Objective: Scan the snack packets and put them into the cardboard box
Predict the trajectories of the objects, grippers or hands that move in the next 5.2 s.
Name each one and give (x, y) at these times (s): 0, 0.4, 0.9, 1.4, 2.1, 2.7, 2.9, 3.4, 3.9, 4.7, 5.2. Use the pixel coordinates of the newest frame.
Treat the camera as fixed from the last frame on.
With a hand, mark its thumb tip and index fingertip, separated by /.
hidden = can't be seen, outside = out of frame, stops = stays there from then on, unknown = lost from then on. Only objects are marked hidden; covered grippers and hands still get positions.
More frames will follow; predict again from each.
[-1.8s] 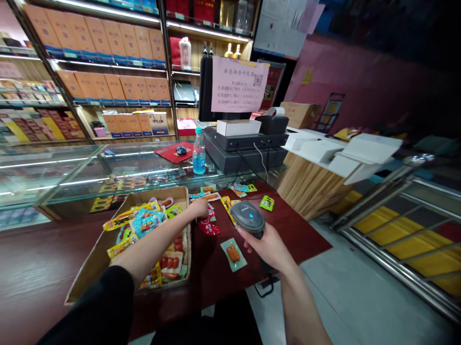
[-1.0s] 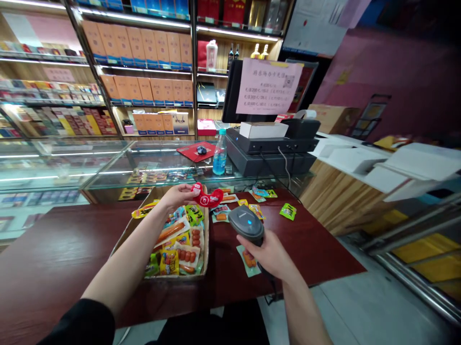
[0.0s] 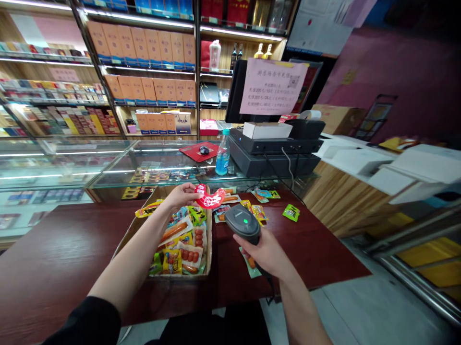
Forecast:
gray barcode scanner: (243, 224) (243, 223) (248, 220) (273, 224) (305, 235) (287, 227) (282, 227) (272, 225) (272, 225) (270, 224) (310, 239)
red curved snack packet: (210, 199) (209, 200) (175, 204) (154, 226) stops
long yellow snack packet: (247, 206) (247, 206) (247, 206) (247, 206) (257, 222) (243, 208) (239, 200) (236, 199) (236, 199) (155, 208) (155, 208)
left hand: (203, 195)/(195, 191) (203, 194)/(195, 191) (168, 192)/(163, 190) (221, 200)/(218, 195) (248, 215)/(254, 215) (233, 202)/(233, 201) (232, 198)/(232, 195) (228, 198)/(228, 195) (229, 199)/(229, 194) (163, 201)/(164, 196) (249, 208)/(247, 206)
right hand: (236, 236)/(239, 237) (235, 236)/(238, 236) (239, 232)/(244, 236) (262, 235)/(266, 238) (293, 244)/(299, 249) (278, 240)/(283, 243) (274, 238)/(277, 240) (263, 235)/(268, 241) (264, 235)/(268, 240) (260, 234)/(266, 240) (297, 247)/(302, 251)

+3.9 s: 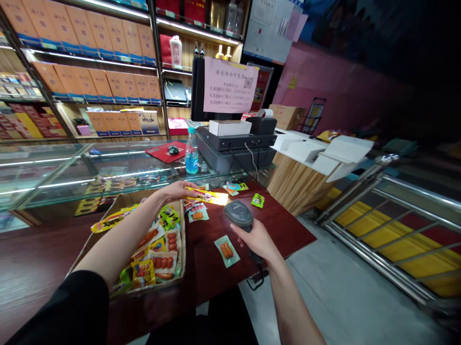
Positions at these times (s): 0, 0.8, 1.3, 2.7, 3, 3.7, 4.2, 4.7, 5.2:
gray barcode scanner: (239, 215) (238, 214) (270, 221) (240, 217) (239, 216) (222, 214) (220, 215) (255, 222) (267, 227)
long yellow snack packet: (207, 196) (120, 218) stops
small yellow snack packet: (230, 204) (230, 204) (230, 204) (216, 196) (214, 197) (167, 195) (140, 210) (140, 210) hidden
left hand: (199, 196)/(200, 192) (124, 210)/(126, 204) (220, 203)/(218, 201) (217, 196)/(213, 193) (216, 197)/(211, 193) (165, 195)/(161, 195) (147, 198)/(145, 198) (236, 223)/(231, 218) (236, 271)/(235, 244)
right hand: (233, 225)/(237, 229) (230, 225)/(236, 229) (260, 230)/(266, 233) (234, 227)/(239, 229) (233, 226)/(236, 228) (216, 225)/(221, 228) (213, 226)/(219, 227) (248, 234)/(253, 236) (259, 236)/(262, 237)

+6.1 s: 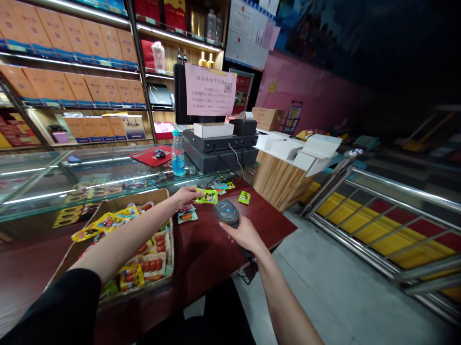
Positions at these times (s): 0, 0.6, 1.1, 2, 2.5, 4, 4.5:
gray barcode scanner: (227, 213) (221, 213) (211, 212) (264, 204) (270, 202) (189, 214) (200, 211)
green sausage snack packet: (207, 196) (201, 197) (125, 224) (125, 224) (125, 224) (125, 224) hidden
green snack packet: (244, 197) (244, 197) (244, 197) (244, 197) (243, 199) (171, 199) (141, 209)
left hand: (207, 194)/(203, 194) (202, 194)/(198, 194) (138, 205)/(137, 203) (247, 196)/(242, 194) (246, 203)/(247, 196) (170, 199)/(168, 196) (138, 206)/(137, 205)
right hand: (222, 223)/(225, 224) (216, 224)/(221, 224) (206, 222)/(210, 223) (258, 211)/(261, 213) (265, 208)/(267, 210) (185, 227)/(190, 225) (195, 221)/(200, 222)

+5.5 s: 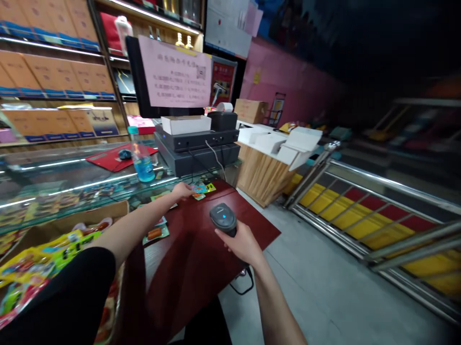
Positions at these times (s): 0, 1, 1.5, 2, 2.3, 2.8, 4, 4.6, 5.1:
gray barcode scanner: (223, 218) (207, 223) (131, 243) (90, 253) (87, 252) (106, 245) (222, 225) (128, 243) (74, 276)
blue snack packet: (199, 189) (168, 211) (82, 235) (46, 242) (46, 248) (32, 282) (32, 282) (32, 282) hidden
green sausage snack packet: (198, 196) (198, 196) (198, 196) (198, 196) (198, 196) (198, 196) (194, 209) (102, 218) (55, 252)
left hand: (198, 193)/(192, 192) (182, 209)/(177, 211) (93, 233)/(102, 224) (42, 250)/(55, 240) (41, 257)/(46, 249) (46, 247)/(50, 240) (193, 215)/(194, 208) (94, 227)/(92, 222) (32, 267)/(24, 262)
right hand: (218, 230)/(221, 227) (201, 237)/(205, 231) (121, 266)/(132, 252) (76, 282)/(92, 261) (72, 280)/(89, 259) (96, 271)/(108, 253) (216, 237)/(219, 233) (119, 267)/(129, 250) (59, 311)/(72, 284)

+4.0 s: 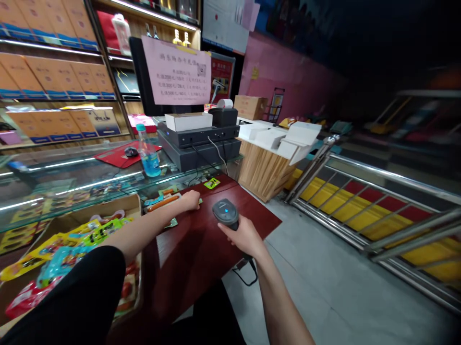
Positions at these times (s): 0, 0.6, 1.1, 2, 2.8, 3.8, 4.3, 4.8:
gray barcode scanner: (226, 214) (142, 229) (98, 257) (153, 231) (237, 209) (167, 225) (83, 278) (84, 271)
green sausage snack packet: (198, 202) (116, 209) (78, 238) (93, 256) (93, 256) (93, 256) hidden hidden
green snack packet: (212, 183) (212, 183) (212, 183) (212, 183) (214, 183) (148, 205) (55, 252) (63, 250)
left hand: (198, 207)/(198, 202) (111, 216)/(107, 212) (61, 250)/(52, 246) (131, 214)/(127, 212) (216, 188)/(215, 185) (148, 204)/(143, 200) (46, 262)/(49, 252) (48, 262)/(47, 256)
right hand: (221, 224)/(224, 222) (137, 248)/(144, 236) (88, 285)/(96, 265) (149, 250)/(154, 237) (233, 217)/(233, 216) (162, 241)/(165, 230) (72, 309)/(81, 290) (71, 304)/(79, 282)

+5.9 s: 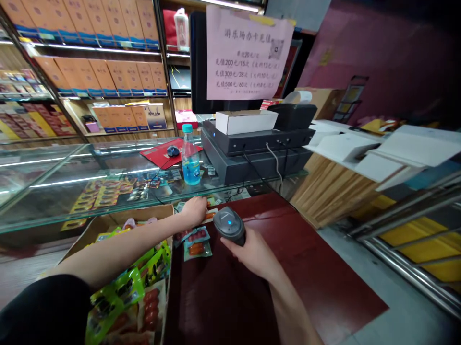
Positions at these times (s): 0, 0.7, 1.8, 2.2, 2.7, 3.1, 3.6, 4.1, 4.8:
gray barcode scanner: (230, 225) (231, 243) outside outside (236, 335) outside (210, 331) (101, 344) (159, 318)
green sausage snack packet: (212, 201) (205, 217) (107, 292) outside stops
green sausage snack packet: (197, 249) (197, 249) (197, 249) (197, 249) (197, 249) (201, 248) (175, 257) (81, 296) (122, 279)
left hand: (204, 209)/(206, 204) (199, 232)/(198, 221) (44, 330)/(64, 295) (53, 310)/(57, 285) (185, 277)/(190, 261) (201, 258)/(204, 251) (165, 281)/(173, 257) (53, 310)/(75, 292) (128, 263)/(133, 247)
right hand: (225, 239)/(225, 229) (223, 262)/(225, 247) outside outside outside/(226, 339) outside outside/(199, 335) outside outside/(150, 326)

